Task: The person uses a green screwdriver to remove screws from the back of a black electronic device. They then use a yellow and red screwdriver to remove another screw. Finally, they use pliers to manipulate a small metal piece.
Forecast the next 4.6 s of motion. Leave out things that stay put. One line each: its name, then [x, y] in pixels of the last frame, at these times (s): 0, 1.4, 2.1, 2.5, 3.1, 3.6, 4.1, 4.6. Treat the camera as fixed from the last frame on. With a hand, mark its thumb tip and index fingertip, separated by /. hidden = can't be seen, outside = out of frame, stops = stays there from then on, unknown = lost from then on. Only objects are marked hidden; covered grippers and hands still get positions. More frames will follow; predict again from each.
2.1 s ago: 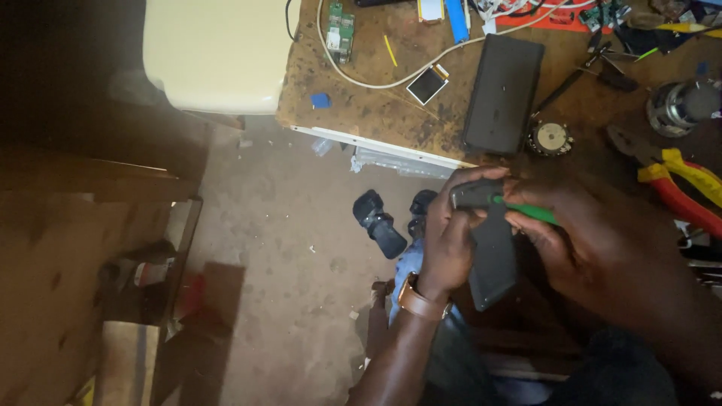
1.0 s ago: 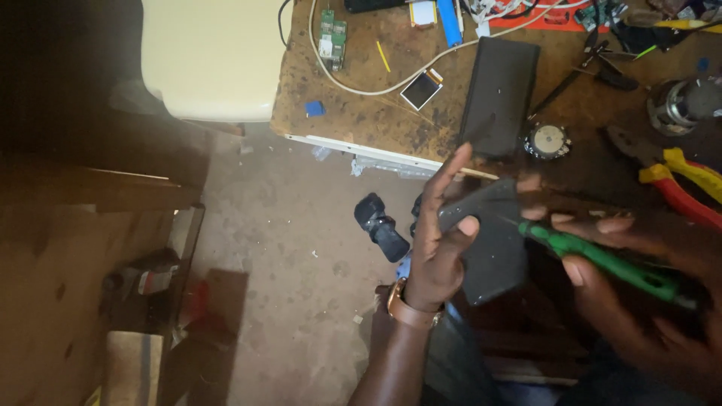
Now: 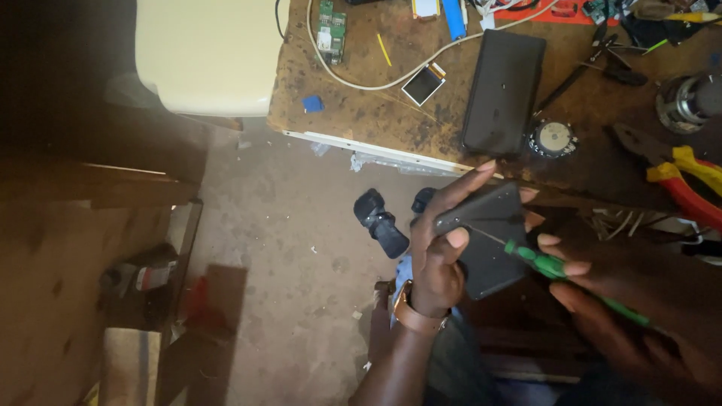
dark gray power bank: [487, 239] [474, 227] [492, 273] [491, 269] [490, 262] [492, 261] [487, 252] [488, 238]
green screwdriver: [547, 265] [528, 264] [569, 279] [573, 283] [541, 281] [547, 282] [541, 273] [543, 270]
left hand: [463, 229]/[484, 169] [462, 215]/[476, 154] [463, 242]/[523, 208] [462, 237]/[504, 203] [461, 227]/[505, 183] [460, 230]/[497, 174] stops
right hand: [573, 312]/[555, 255] [539, 279]/[535, 250] [596, 271]/[582, 260] [599, 280]/[600, 337] [580, 287]/[581, 236] [578, 296]/[555, 260] [568, 286]/[534, 263] [571, 290]/[553, 260]

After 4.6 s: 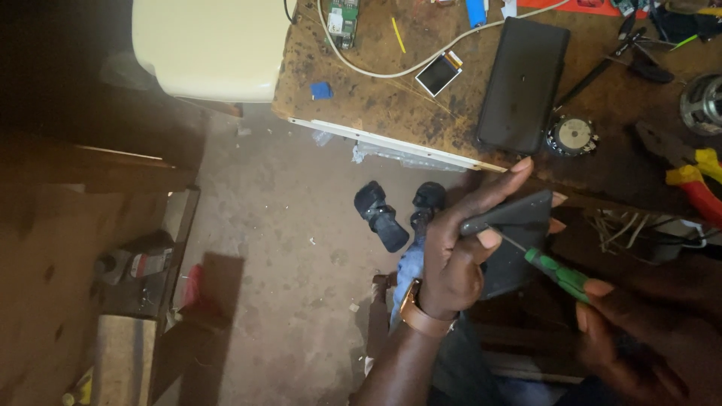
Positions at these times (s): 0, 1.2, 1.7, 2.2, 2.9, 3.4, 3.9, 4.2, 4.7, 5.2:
dark gray power bank: [510, 241] [487, 232] [494, 235] [496, 238] [492, 234] [484, 235] [453, 228] [474, 234] [525, 228] [509, 237]
green screwdriver: [558, 274] [522, 222] [545, 225] [698, 97] [677, 103] stops
yellow and black screwdriver: hidden hidden hidden outside outside outside outside outside outside [606, 262]
left hand: [495, 229]/[521, 173] [488, 198]/[512, 160] [498, 205]/[520, 166] [480, 193]/[486, 155] [480, 191]/[476, 149] [471, 190]/[471, 158] [430, 185]/[434, 158] [458, 181]/[452, 147] [527, 177]/[536, 133] [504, 199]/[522, 162]
right hand: [585, 295]/[568, 263] [538, 232]/[522, 254] [578, 231]/[576, 216] [693, 122]/[700, 103] outside outside outside outside unknown

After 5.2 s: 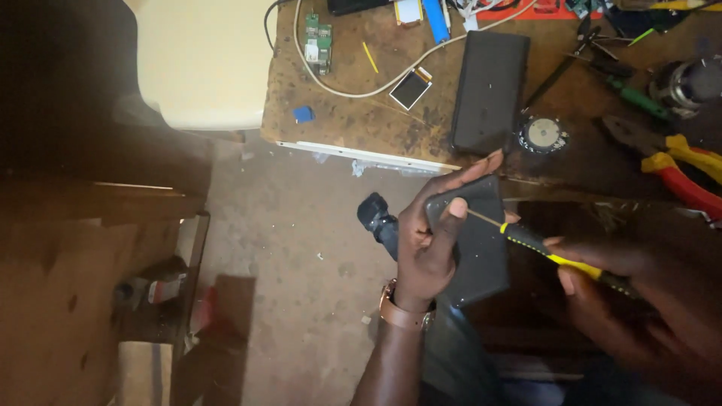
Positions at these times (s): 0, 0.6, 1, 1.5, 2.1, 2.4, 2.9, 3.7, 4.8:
dark gray power bank: [474, 239] [464, 240] [448, 235] [440, 235] [430, 244] [463, 236] [463, 235] [450, 233] [434, 236]
yellow and black screwdriver: [553, 255] [501, 236] [461, 218] [453, 211] [655, 167] outside outside hidden hidden
small thin black screwdriver: [609, 65] [609, 65] [609, 65] [609, 65] [609, 65] [609, 65] [601, 67] hidden [439, 208]
left hand: [462, 204]/[481, 168] [456, 202]/[476, 168] [440, 191]/[457, 158] [430, 193]/[443, 164] [407, 200]/[410, 174] [444, 188]/[442, 157] [445, 189]/[445, 158] [434, 198]/[454, 161] [421, 201]/[442, 163]
right hand: [564, 277]/[545, 243] [531, 275]/[509, 240] [499, 256]/[473, 222] [501, 235]/[478, 218] [651, 190]/[625, 156] outside [625, 94]/[637, 96] [552, 216]/[533, 196] [467, 229]/[451, 203]

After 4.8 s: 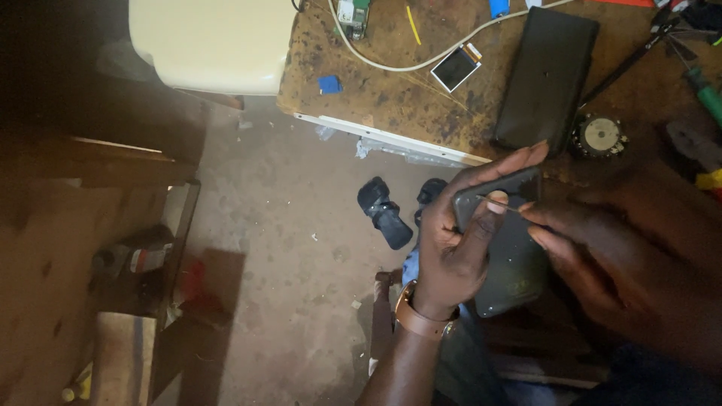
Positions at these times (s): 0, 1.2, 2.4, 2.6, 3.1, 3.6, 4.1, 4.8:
dark gray power bank: [505, 242] [487, 240] [531, 268] [532, 267] [528, 267] [517, 260] [506, 261] [506, 262]
small thin black screwdriver: [519, 211] hidden [574, 213] [569, 210] [552, 211] [533, 204] [515, 197] hidden
left hand: [497, 200]/[521, 155] [484, 209]/[514, 160] [545, 220]/[558, 195] [544, 221]/[555, 195] [539, 221]/[550, 193] [532, 209]/[545, 183] [517, 207]/[534, 183] [519, 209]/[547, 185]
right hand: [541, 237]/[526, 204] [551, 246]/[526, 215] [576, 245]/[542, 215] [575, 244]/[540, 214] [572, 249]/[537, 206] [550, 226]/[548, 218] [536, 225]/[535, 205] [559, 241]/[543, 211]

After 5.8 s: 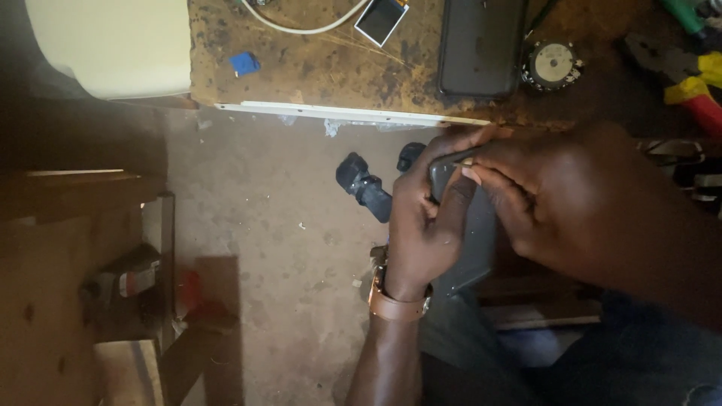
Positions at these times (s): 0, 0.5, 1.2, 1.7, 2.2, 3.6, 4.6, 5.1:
dark gray power bank: [468, 223] [469, 201] [479, 237] [479, 238] [469, 224] [462, 210] [515, 271] [512, 239]
small thin black screwdriver: [476, 162] [515, 167] [486, 175] [484, 174] hidden hidden hidden hidden
left hand: [470, 167]/[484, 133] [476, 165]/[490, 130] [492, 183]/[499, 154] [492, 183]/[498, 154] [477, 171]/[495, 138] [472, 175]/[490, 147] [497, 196]/[572, 139] [555, 247]/[583, 173]
right hand: [482, 181]/[476, 174] [488, 170]/[473, 184] [513, 209]/[483, 179] [506, 204]/[478, 174] [505, 191]/[502, 171] [488, 185]/[482, 165] [565, 226]/[562, 195] [553, 267]/[566, 213]

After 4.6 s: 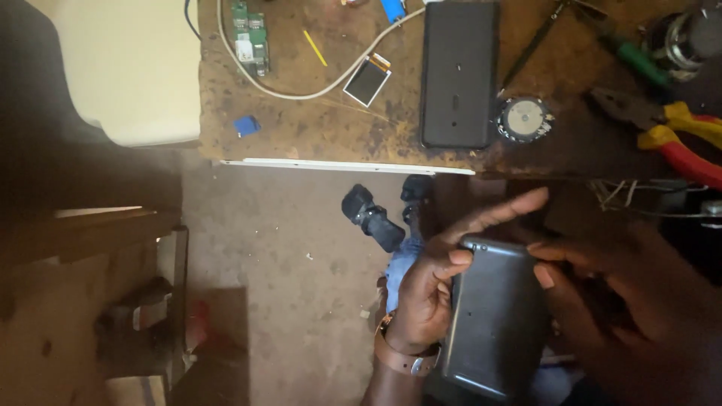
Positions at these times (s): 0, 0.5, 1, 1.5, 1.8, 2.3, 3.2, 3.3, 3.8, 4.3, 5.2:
dark gray power bank: [496, 318] [492, 287] [500, 304] [434, 255] [391, 232] [367, 236] [354, 232] [356, 232] stops
green screwdriver: [637, 61] [637, 61] [637, 61] [637, 61] [637, 61] [637, 61] [637, 61] [637, 61] [637, 61] [637, 61] [668, 29]
left hand: [468, 254]/[542, 194] [524, 300]/[546, 230] [538, 281]/[571, 253] [335, 223]/[391, 149] [319, 218]/[381, 155] [293, 228]/[351, 152] [278, 228]/[336, 152] [278, 227]/[338, 150] [281, 229]/[340, 153] [291, 229]/[346, 154] [291, 229]/[345, 154]
right hand: [545, 272]/[540, 242] [538, 311]/[543, 261] [554, 301]/[537, 281] [514, 293]/[504, 256] [633, 187]/[599, 158] [579, 42]/[575, 9] [509, 65]/[489, 46] [509, 71]/[488, 46] [608, 64]/[601, 10] outside [632, 61]/[678, 19]

